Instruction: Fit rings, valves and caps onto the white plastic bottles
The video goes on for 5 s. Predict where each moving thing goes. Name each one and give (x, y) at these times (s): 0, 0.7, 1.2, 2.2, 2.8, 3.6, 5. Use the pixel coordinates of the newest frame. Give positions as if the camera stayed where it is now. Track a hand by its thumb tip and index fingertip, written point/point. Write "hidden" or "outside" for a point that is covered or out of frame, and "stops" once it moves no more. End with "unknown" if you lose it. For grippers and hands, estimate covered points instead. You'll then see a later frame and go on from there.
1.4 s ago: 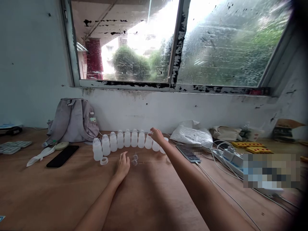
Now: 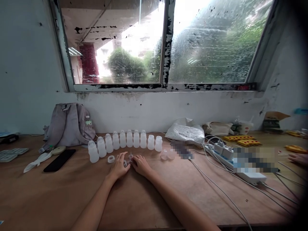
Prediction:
white screw ring: (126, 164) (127, 167) (130, 158) (134, 162) (136, 160) (137, 161) (134, 157)
clear silicone valve: (130, 162) (130, 162) (130, 162) (136, 164) (137, 161) (138, 161) (132, 156)
left hand: (129, 164)/(128, 153) (133, 169)/(131, 158) (135, 162)/(132, 154) (138, 163)/(137, 159) (135, 156)/(135, 154) (136, 168)/(139, 157) (133, 155)/(131, 153)
right hand: (133, 163)/(132, 161) (141, 162)/(138, 159) (141, 162)/(138, 159) (142, 162)/(138, 159) (140, 160)/(139, 160) (141, 159)/(141, 159) (144, 158)/(143, 149)

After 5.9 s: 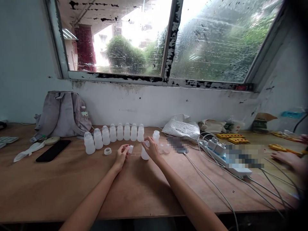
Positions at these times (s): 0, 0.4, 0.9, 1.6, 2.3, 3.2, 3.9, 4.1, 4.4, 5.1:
white plastic bottle: (145, 151) (136, 151) (137, 150) (136, 152) (136, 153) (137, 152) (131, 158) stops
white screw ring: (130, 150) (129, 148) (130, 149) (130, 151) (130, 150) (132, 148) (128, 150) (129, 151) (129, 150) (124, 152)
right hand: (143, 142)/(144, 140) (134, 156)/(135, 146) (138, 155)/(135, 144) (137, 157)/(135, 146) (138, 157)/(135, 147) (134, 157)/(136, 149) (130, 163)/(131, 149) (129, 164)/(133, 148) (127, 163)/(136, 143) (129, 166)/(130, 162)

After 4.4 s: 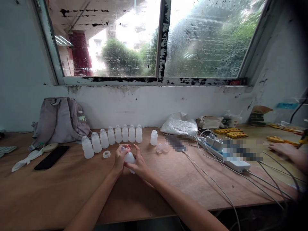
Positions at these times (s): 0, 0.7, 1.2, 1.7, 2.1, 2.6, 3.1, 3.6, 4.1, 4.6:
white plastic bottle: (129, 159) (129, 161) (133, 154) (129, 154) (127, 153) (128, 153) (131, 155) (131, 157) (132, 157) (131, 159)
white screw ring: (127, 151) (122, 154) (131, 144) (127, 144) (126, 142) (131, 144) (137, 149) (138, 152) (140, 155) (139, 156)
clear silicone valve: hidden hidden (130, 140) (127, 140) (126, 138) (134, 140) (140, 146) hidden hidden hidden
clear plastic cap: (159, 148) (159, 148) (159, 148) (159, 148) (155, 147) (151, 146) (143, 146) (143, 151) (144, 153) (142, 155)
left hand: (130, 149)/(129, 147) (125, 151)/(126, 153) (132, 151)/(134, 148) (127, 148)/(129, 148) (127, 148)/(127, 145) (128, 148)/(127, 147) (132, 152)/(130, 151) (134, 155)/(132, 152) (135, 156)/(133, 154) (126, 150)/(129, 156)
right hand: (126, 164)/(133, 145) (128, 167)/(129, 164) (131, 157)/(130, 153) (148, 148)/(146, 147) (152, 147)/(150, 144) (149, 147)/(149, 142) (147, 144)/(146, 141) (144, 145)/(149, 151) (147, 142)/(150, 154) (144, 146)/(145, 156)

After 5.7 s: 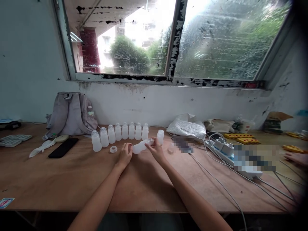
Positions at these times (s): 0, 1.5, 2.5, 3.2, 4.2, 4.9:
white plastic bottle: (139, 148) (151, 136) stops
white screw ring: (114, 150) hidden (134, 150) (140, 154) (146, 150) (146, 149)
clear silicone valve: (133, 147) (133, 147) (140, 155) (141, 154) (146, 149) (146, 149)
clear plastic cap: (151, 141) (152, 127) stops
left hand: (131, 147)/(132, 146) (124, 150)/(127, 146) (136, 152)/(133, 145) (141, 157)/(140, 150) (143, 147)/(145, 147) (144, 148)/(144, 146)
right hand: (146, 144)/(150, 139) (149, 128)/(149, 124) (144, 155)/(139, 150) (146, 153)/(142, 149) (147, 149)/(148, 149) (148, 149)/(148, 147)

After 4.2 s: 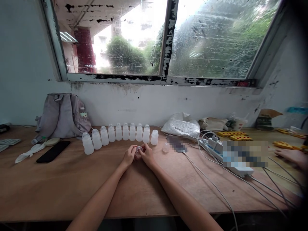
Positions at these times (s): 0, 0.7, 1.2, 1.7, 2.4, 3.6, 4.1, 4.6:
white plastic bottle: (154, 138) (154, 138) (154, 138) (154, 138) (136, 148) (137, 148) (135, 150) (135, 151)
white screw ring: (138, 151) (138, 150) (131, 147) (126, 144) (128, 146) stops
clear silicone valve: (139, 150) (138, 150) (130, 146) (125, 144) hidden hidden hidden hidden
left hand: (136, 148)/(138, 147) (136, 148)/(137, 147) (129, 144)/(129, 145) (124, 142)/(124, 143) (126, 142)/(125, 150) (124, 143)/(126, 141) (125, 143)/(126, 142) (127, 144)/(125, 143)
right hand: (140, 150)/(141, 149) (141, 150)/(141, 148) (144, 148)/(144, 144) (151, 141)/(159, 136) (139, 152)/(138, 143) (137, 150)/(138, 146) (138, 146)/(137, 149) unknown

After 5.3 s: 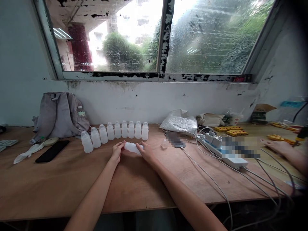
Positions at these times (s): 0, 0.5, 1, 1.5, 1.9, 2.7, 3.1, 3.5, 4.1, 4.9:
white screw ring: (127, 146) (128, 144) (128, 139) (129, 136) (139, 141) (142, 143) (144, 148) (143, 149) (144, 152) (137, 138)
clear silicone valve: hidden hidden (125, 138) (129, 132) (142, 138) (145, 141) hidden hidden hidden hidden
clear plastic cap: (164, 144) (164, 144) (164, 144) (158, 140) (153, 136) (146, 140) (149, 147) (148, 149) (148, 152) (141, 135)
left hand: (126, 141)/(126, 142) (129, 142)/(130, 143) (131, 142)/(133, 141) (131, 144)/(131, 140) (136, 147)/(135, 143) (137, 148)/(137, 146) (136, 145)/(134, 141) (132, 143)/(132, 146) (131, 143)/(131, 148) (125, 140)/(128, 142)
right hand: (137, 144)/(137, 147) (140, 142)/(139, 147) (141, 141)/(137, 144) (161, 140)/(165, 135) (156, 135)/(157, 134) (148, 138)/(147, 137) (150, 135)/(149, 143) (146, 138)/(141, 144) (145, 138)/(142, 148) (135, 146)/(133, 145)

